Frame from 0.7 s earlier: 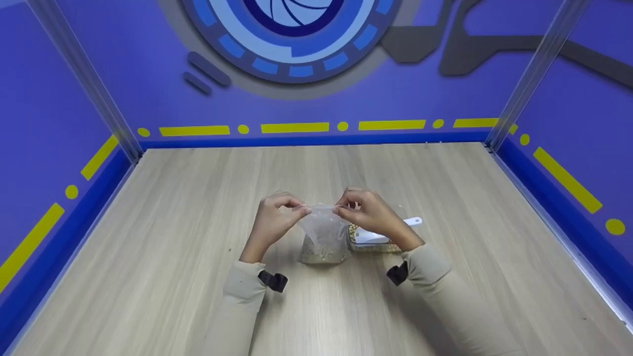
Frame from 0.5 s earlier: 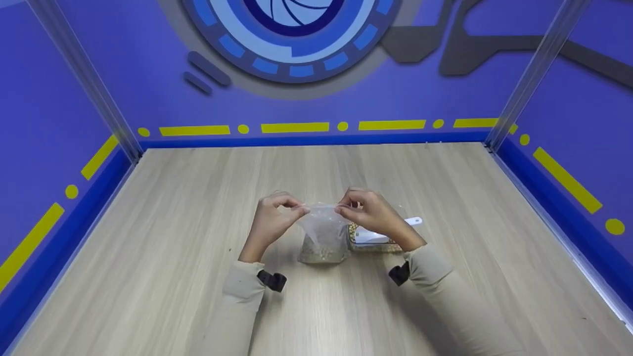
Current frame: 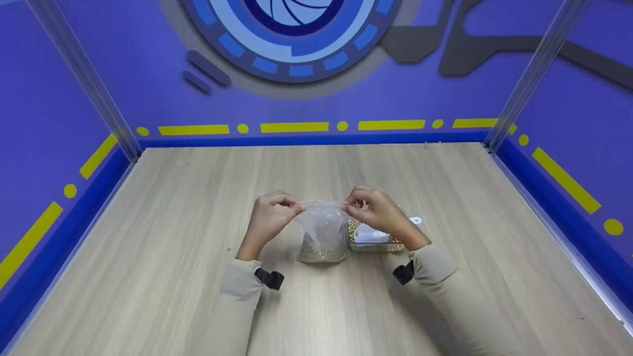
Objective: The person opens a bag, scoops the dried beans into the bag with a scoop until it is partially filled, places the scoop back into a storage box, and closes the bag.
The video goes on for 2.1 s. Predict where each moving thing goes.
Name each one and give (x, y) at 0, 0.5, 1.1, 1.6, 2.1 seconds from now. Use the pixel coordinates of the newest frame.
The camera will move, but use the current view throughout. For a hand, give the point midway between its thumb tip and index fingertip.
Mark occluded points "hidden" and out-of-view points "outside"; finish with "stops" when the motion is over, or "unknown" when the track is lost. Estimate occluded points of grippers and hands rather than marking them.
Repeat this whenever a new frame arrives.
left hand: (306, 211) (303, 208) (299, 205) (297, 199) unknown
right hand: (349, 213) (354, 210) (354, 209) (353, 200) unknown

